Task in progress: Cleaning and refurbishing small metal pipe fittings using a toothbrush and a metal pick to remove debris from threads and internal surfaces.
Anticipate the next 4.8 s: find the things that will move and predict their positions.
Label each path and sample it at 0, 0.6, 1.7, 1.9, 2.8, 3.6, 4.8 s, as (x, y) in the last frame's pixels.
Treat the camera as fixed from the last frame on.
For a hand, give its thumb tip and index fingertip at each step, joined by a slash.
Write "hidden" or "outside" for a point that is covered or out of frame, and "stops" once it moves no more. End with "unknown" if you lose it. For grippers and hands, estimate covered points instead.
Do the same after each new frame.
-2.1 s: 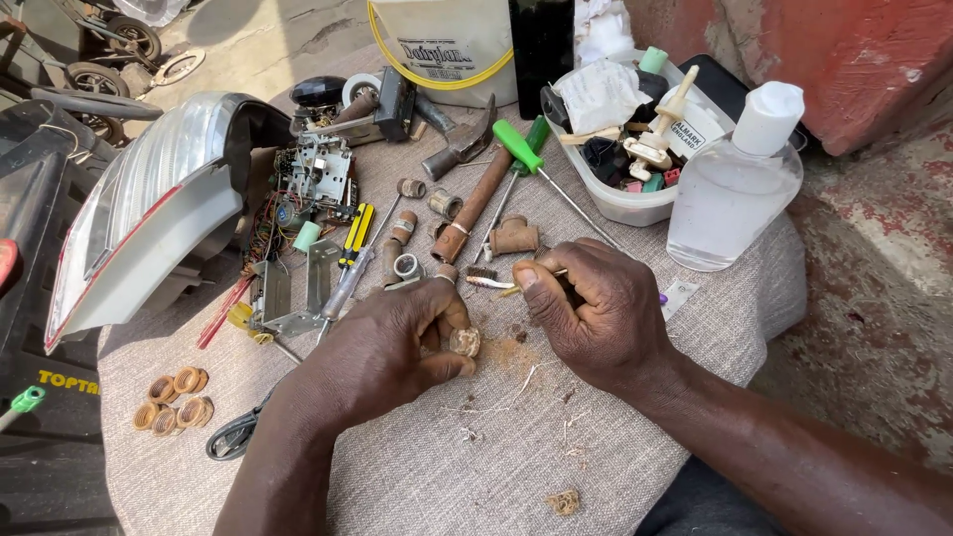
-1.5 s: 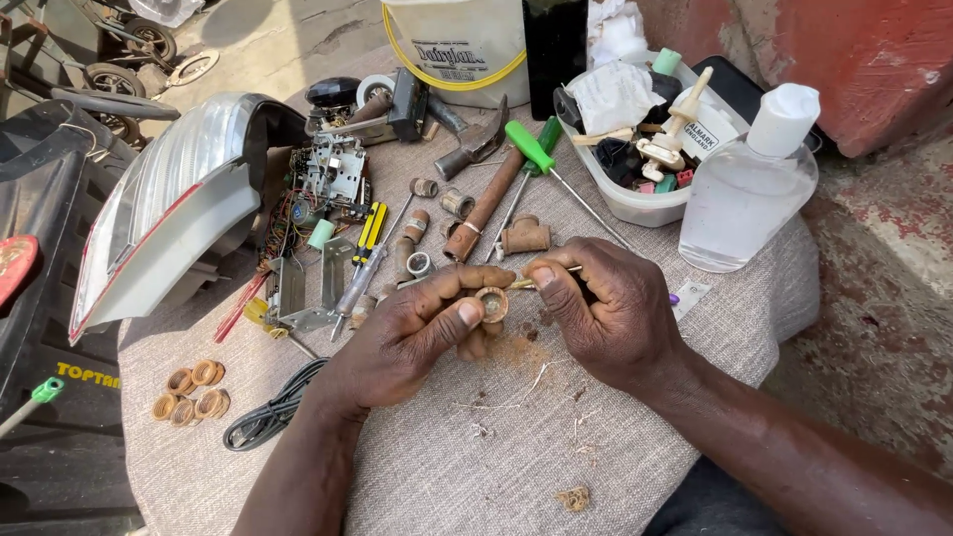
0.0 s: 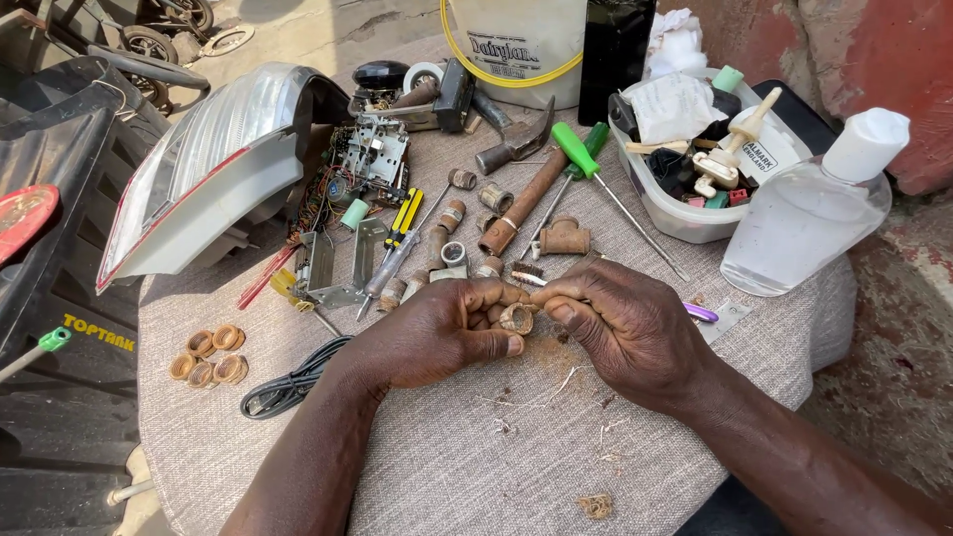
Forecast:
thin metal pick: (548, 307) (541, 318) (570, 301) (560, 309) hidden hidden hidden
left hand: (527, 347)/(550, 316) (523, 353)/(514, 351) (523, 322)/(527, 330) (514, 318)/(527, 306) (530, 340)/(523, 328) (533, 345)/(518, 333) (534, 344)/(520, 336)
right hand: (558, 305)/(537, 296) (550, 296)/(533, 305) (572, 304)/(550, 307) (556, 300)/(532, 304) (548, 309)/(534, 319) (560, 301)/(544, 316) (565, 298)/(543, 311)

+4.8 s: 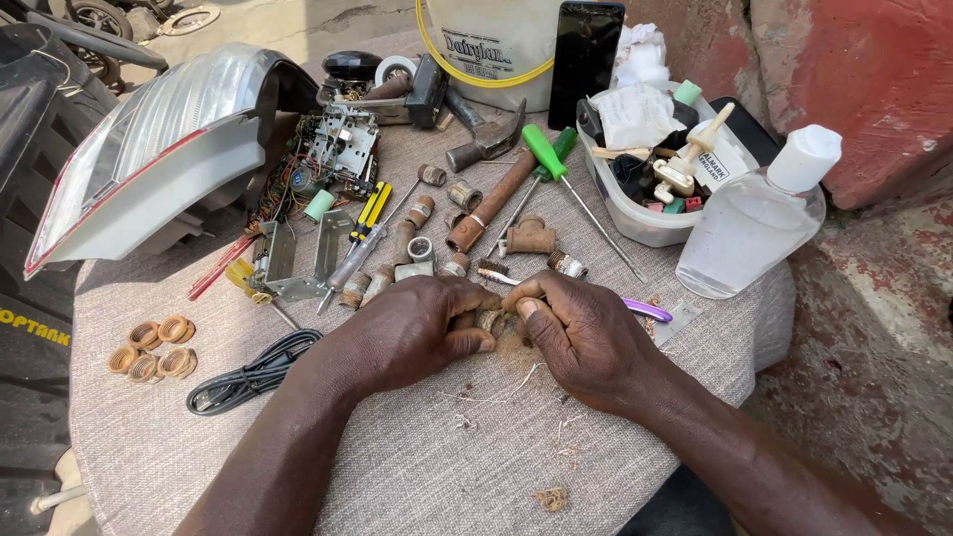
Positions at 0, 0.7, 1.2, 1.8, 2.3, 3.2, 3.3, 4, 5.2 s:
small rusty threaded pipe fitting: (491, 322) (489, 324) (483, 337) (480, 341) stops
thin metal pick: hidden (521, 311) (519, 324) (517, 331) (515, 334) (511, 342) stops
left hand: (500, 339)/(486, 331) (481, 340)/(472, 326) (475, 354)/(472, 337) (476, 362)/(471, 344) (474, 363)/(464, 341) (467, 366)/(455, 347) stops
right hand: (531, 294)/(509, 307) (521, 294)/(504, 301) (507, 319)/(507, 315) (504, 331)/(508, 333) (500, 334)/(508, 335) (498, 342)/(501, 339) (498, 341)/(502, 339) (500, 343)/(507, 344) (503, 338)/(511, 344)

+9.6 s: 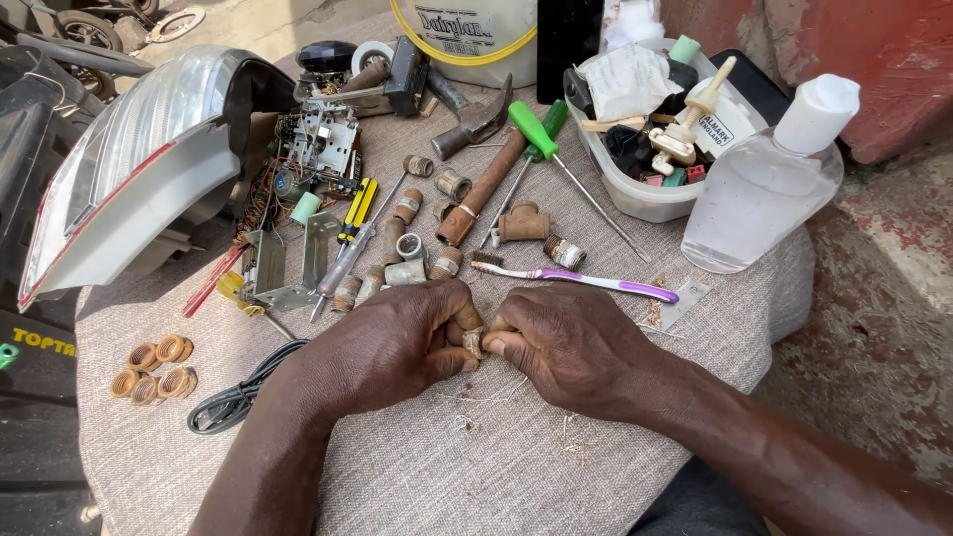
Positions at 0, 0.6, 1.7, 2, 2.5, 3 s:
small rusty threaded pipe fitting: (474, 342) (476, 341) (465, 338) (462, 329) (469, 291) (463, 291)
left hand: (467, 358)/(455, 342) (471, 358)/(458, 342) (461, 359)/(458, 334) (464, 348)/(457, 327) (448, 301)/(488, 267) (443, 299)/(480, 266)
right hand: (493, 334)/(516, 343) (491, 334)/(517, 344) (537, 274)/(546, 284) (534, 281)/(543, 293) (536, 274)/(535, 269) (537, 292)/(526, 277)

